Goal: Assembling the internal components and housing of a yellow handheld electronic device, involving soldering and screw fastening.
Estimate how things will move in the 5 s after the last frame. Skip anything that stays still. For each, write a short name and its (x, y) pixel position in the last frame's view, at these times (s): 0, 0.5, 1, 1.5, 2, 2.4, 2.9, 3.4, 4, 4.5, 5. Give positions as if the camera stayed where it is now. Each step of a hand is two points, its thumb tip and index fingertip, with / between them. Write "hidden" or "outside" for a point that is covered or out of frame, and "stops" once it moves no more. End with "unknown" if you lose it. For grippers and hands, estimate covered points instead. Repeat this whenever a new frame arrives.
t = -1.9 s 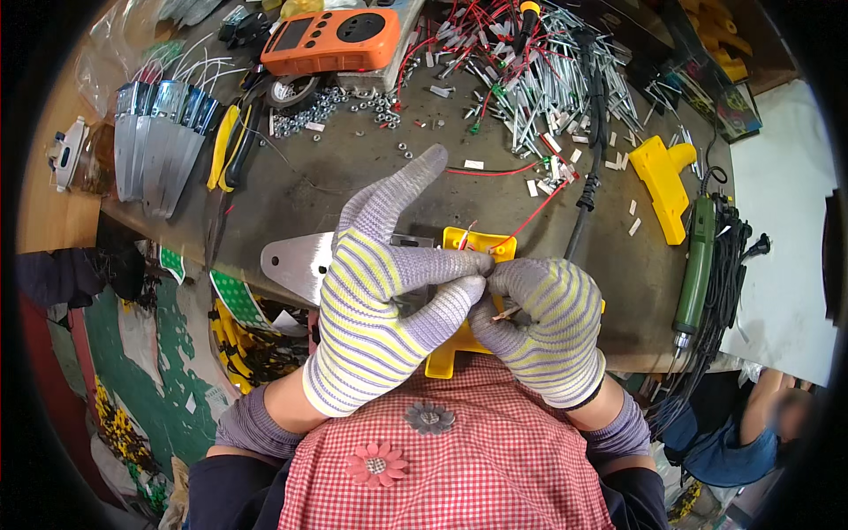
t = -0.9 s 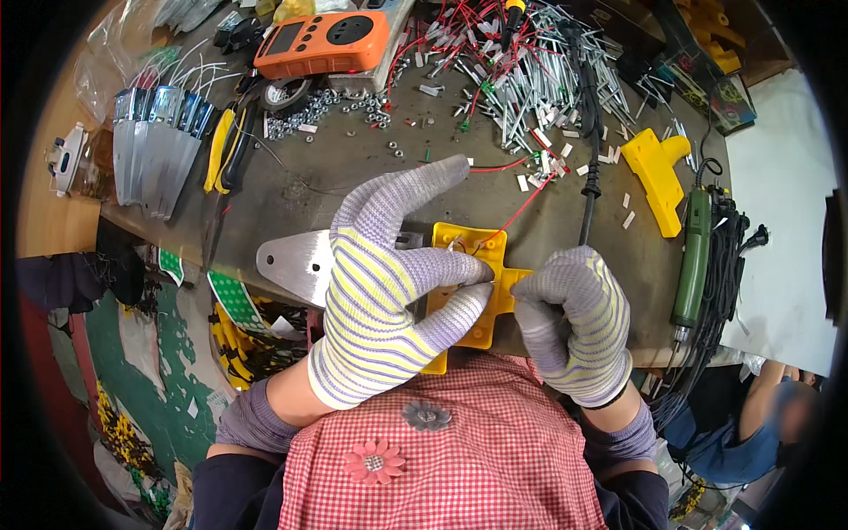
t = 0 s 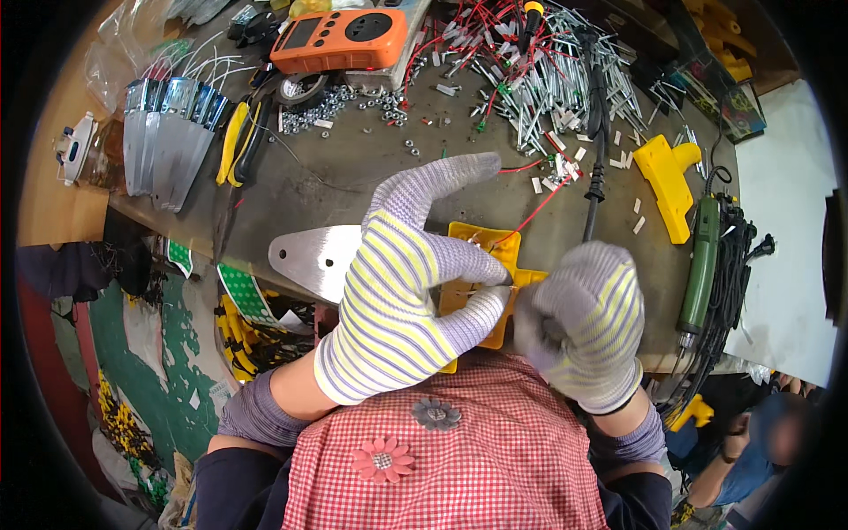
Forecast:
yellow housing with metal heating plate: (462, 294) (457, 281) (462, 296) (472, 284) (490, 281) stops
black power cord: (596, 188) (595, 193) (594, 187) (608, 192) (628, 192) (629, 191) (608, 186) (618, 160) (607, 150) (605, 152) (594, 182)
left hand: (489, 297)/(495, 276) (476, 305)/(477, 295) (492, 298)/(492, 265) (476, 293)/(477, 274) (497, 266)/(483, 141) (559, 209)/(568, 158) (554, 242)/(573, 177) (555, 257)/(629, 186) (555, 263)/(632, 183) (550, 258)/(628, 180) (568, 263)/(639, 178)
right hand: (519, 310)/(531, 301) (511, 329)/(513, 324) (519, 300)/(519, 281) (517, 304)/(527, 288) (553, 365)/(561, 355) (562, 310)/(587, 298) (560, 279)/(576, 273) (588, 283)/(580, 255) (587, 311)/(582, 294) (593, 285)/(586, 286) (626, 197)/(630, 179)

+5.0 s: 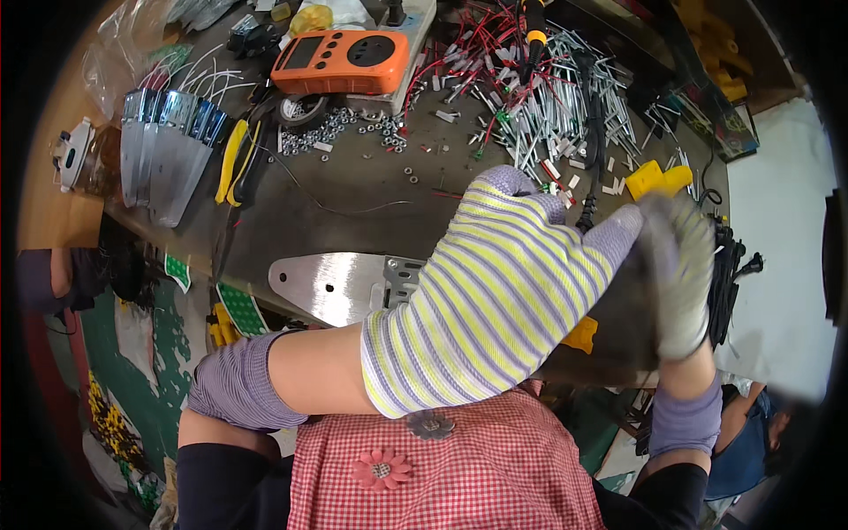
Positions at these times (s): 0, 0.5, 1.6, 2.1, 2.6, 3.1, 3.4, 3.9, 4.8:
black and orange soldering iron: (535, 37) (572, 34) (683, 311) (682, 307) (682, 306) (672, 279) (645, 258) (639, 249) (624, 208)
thin solder wire: (331, 209) (331, 209) (326, 229) (337, 224) (339, 223) (278, 211) (280, 214) (296, 214) (312, 231)
left hand: (560, 290)/(631, 212) (565, 313)/(618, 234) (452, 327)/(491, 303) (482, 324)/(511, 296) (488, 318)/(516, 290) (395, 292)/(418, 269) (408, 291)/(429, 269) (414, 289)/(432, 263) (439, 328)/(467, 318)
right hand: (618, 225)/(623, 208) (561, 38)/(552, 5) (749, 303)/(733, 268) (751, 291)/(734, 264) (751, 296)/(734, 266) (751, 257)/(725, 219) (725, 228)/(699, 200) (718, 216)/(690, 194) (681, 111)/(645, 107)

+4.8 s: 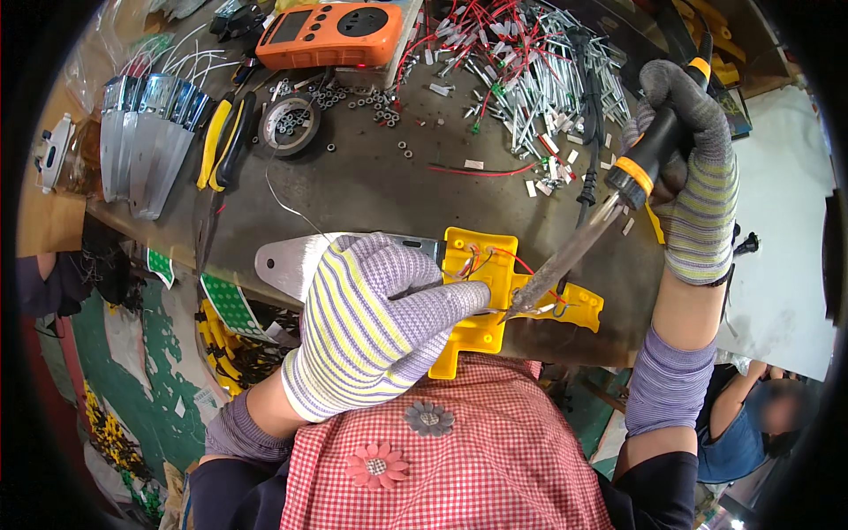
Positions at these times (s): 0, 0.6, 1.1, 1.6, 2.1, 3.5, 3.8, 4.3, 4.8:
black and orange soldering iron: (631, 182) (640, 185) (631, 200) (685, 193) (630, 212) (607, 10) (530, 4) stops
thin solder wire: (297, 213) (305, 212) (309, 217) (248, 173) (251, 171) (246, 175) (255, 163) (310, 190) (310, 190)
left hand: (441, 313)/(472, 302) (449, 312)/(481, 297) (455, 326)/(481, 308) (353, 174)/(365, 155) (355, 179)/(360, 157) (357, 183)/(370, 167) (357, 178)/(370, 155) (450, 338)/(477, 320) (456, 347)/(484, 311)
right hand: (685, 87)/(648, 82) (690, 91)/(660, 87) (687, 110)/(656, 110) (735, 124)/(703, 117) (695, 96)/(669, 112) (631, 56)/(635, 26) (574, 43)/outside (548, 318)/(561, 296) (517, 340)/(529, 301)

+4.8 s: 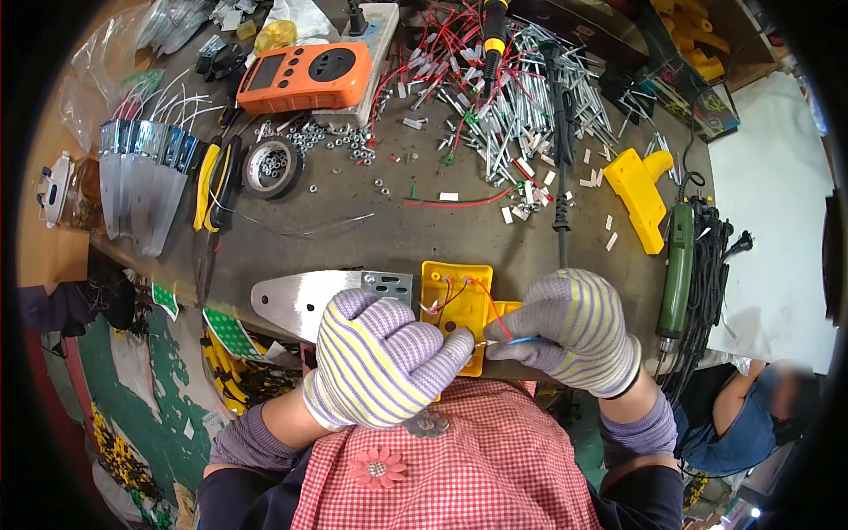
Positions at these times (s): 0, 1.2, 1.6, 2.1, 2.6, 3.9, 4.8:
black power cord: (562, 216) (557, 212) (567, 208) (549, 200) stops
small white insulating sleeve: hidden hidden hidden hidden hidden (570, 292) (526, 324)
left hand: (439, 372)/(463, 338) (448, 352)/(447, 327) (452, 344)/(451, 325) (496, 326)/(508, 296) (499, 327)/(498, 318) (491, 315)/(495, 297) (461, 377)/(461, 239)
right hand: (500, 362)/(509, 325) (503, 348)/(510, 314) (505, 346)/(516, 313) (511, 336)/(524, 312) (547, 332)/(555, 314) (563, 300)/(567, 278) (572, 203)/(560, 182)

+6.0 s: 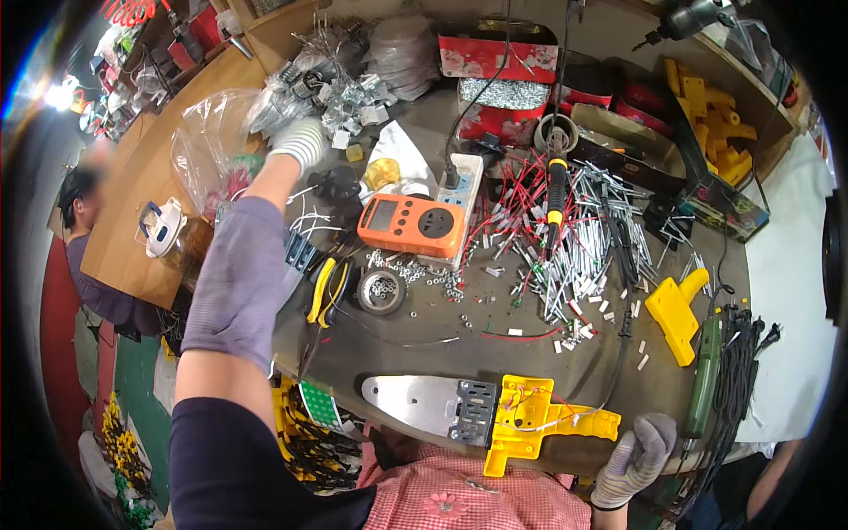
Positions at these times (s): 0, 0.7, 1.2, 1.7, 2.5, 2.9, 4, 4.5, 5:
yellow housing with metal heating plate: (514, 416) (514, 416) (514, 416) (514, 416) (494, 409) (475, 399) (477, 393) (485, 391) (482, 386)
small metal and ceramic thermostat: hidden (571, 482) (590, 479) hidden hidden hidden hidden hidden hidden
left hand: (323, 144)/(318, 136) (516, 509)/(544, 458) (430, 469)/(414, 459) (428, 482)/(407, 466) (453, 440)/(473, 355) (444, 440)/(443, 342) (444, 439)/(450, 354) (465, 443)/(457, 413) (457, 424)/(463, 402)
right hand: (633, 435)/(642, 426) (546, 480)/(557, 451) (595, 477)/(610, 451) (518, 528)/(522, 492) (598, 468)/(592, 461) (578, 434)/(569, 426) (504, 430)/(503, 413) (523, 443)/(520, 423) (472, 446)/(477, 440)

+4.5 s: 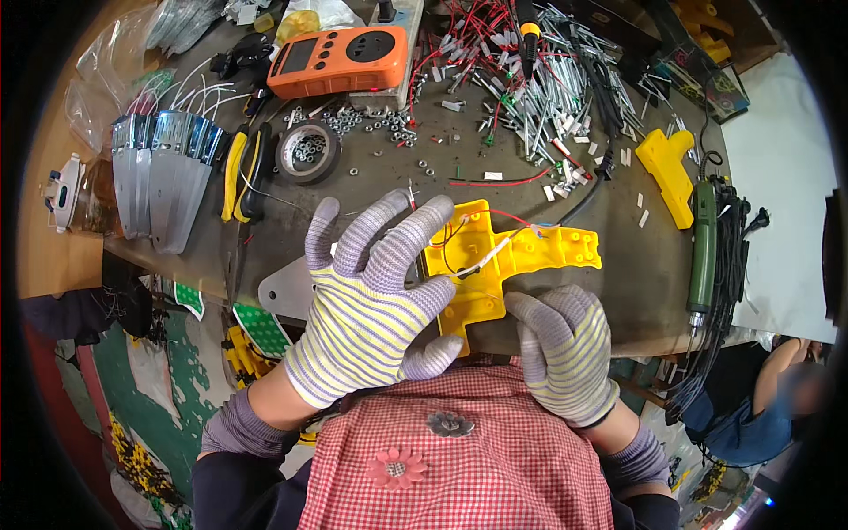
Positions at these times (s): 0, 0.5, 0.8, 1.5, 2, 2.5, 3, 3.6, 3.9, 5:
black and orange soldering iron: (527, 23) (527, 23) (527, 23) (527, 23) (527, 23) (527, 23) (527, 23) (642, 17) (605, 144) (584, 187)
thin solder wire: (292, 205) (292, 205) (292, 205) (292, 205) (292, 205) (292, 205) (292, 205) (390, 191) (267, 232) hidden
small metal and ceramic thermostat: hidden hidden (513, 348) (493, 299) (470, 297) (471, 286) (475, 304) stops
left hand: (451, 340)/(432, 300) (435, 316)/(436, 285) (459, 328)/(441, 278) (455, 325)/(440, 278) (445, 331)/(439, 296) (438, 296)/(449, 266) (381, 277)/(388, 251) (363, 211)/(357, 197) (397, 296)/(403, 280) (352, 236)/(333, 207)
right hand: (522, 327)/(517, 301) (462, 342)/(467, 333) (517, 371)/(520, 326) (510, 332)/(517, 262) (487, 320)/(484, 291) (481, 322)/(469, 299) (622, 91)/(604, 53) (653, 26)/(666, 7) (638, 78)/(606, 86) (625, 116)/(597, 126)

